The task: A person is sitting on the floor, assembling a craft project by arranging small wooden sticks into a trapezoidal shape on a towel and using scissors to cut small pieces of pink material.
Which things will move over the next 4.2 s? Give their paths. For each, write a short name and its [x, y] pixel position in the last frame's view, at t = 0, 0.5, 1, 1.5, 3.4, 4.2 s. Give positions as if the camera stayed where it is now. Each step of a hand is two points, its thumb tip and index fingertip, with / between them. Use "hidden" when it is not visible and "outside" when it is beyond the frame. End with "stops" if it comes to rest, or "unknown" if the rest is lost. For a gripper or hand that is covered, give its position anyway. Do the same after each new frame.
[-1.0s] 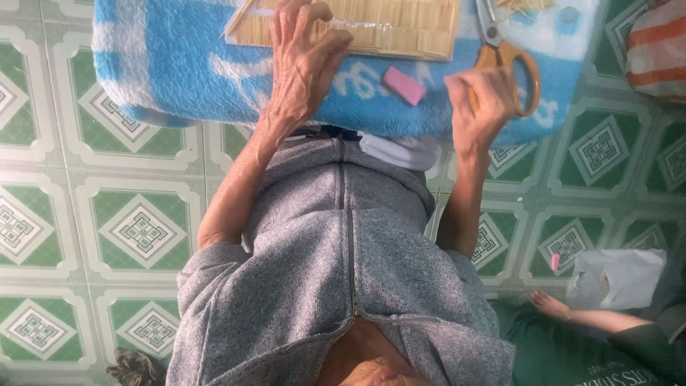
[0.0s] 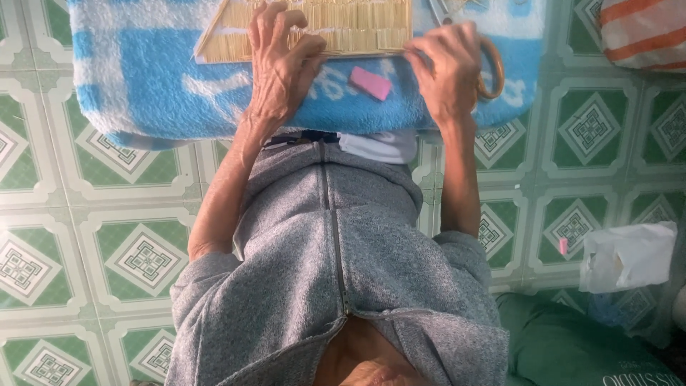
long thin wooden stick: [359, 55] [352, 56] [348, 55] [336, 55] [356, 54] [356, 54]
left hand: [327, 53]/[321, 46] [324, 49]/[317, 49] [322, 48]/[315, 51] [320, 49]/[312, 51] [312, 42]/[312, 35] [339, 94]/[342, 90]
right hand: [404, 49]/[408, 50] [362, 43]/[367, 46] [357, 46]/[357, 50] [334, 42]/[340, 44] [487, 1]/[490, 8] [490, 19]/[493, 16]

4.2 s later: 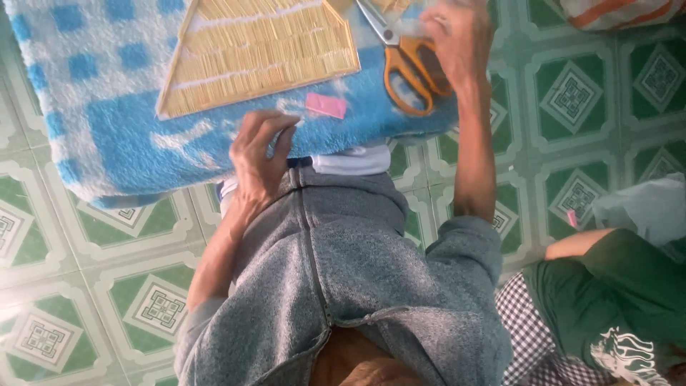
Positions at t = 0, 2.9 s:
left hand: [296, 124]/[296, 120] [259, 91]/[260, 88]

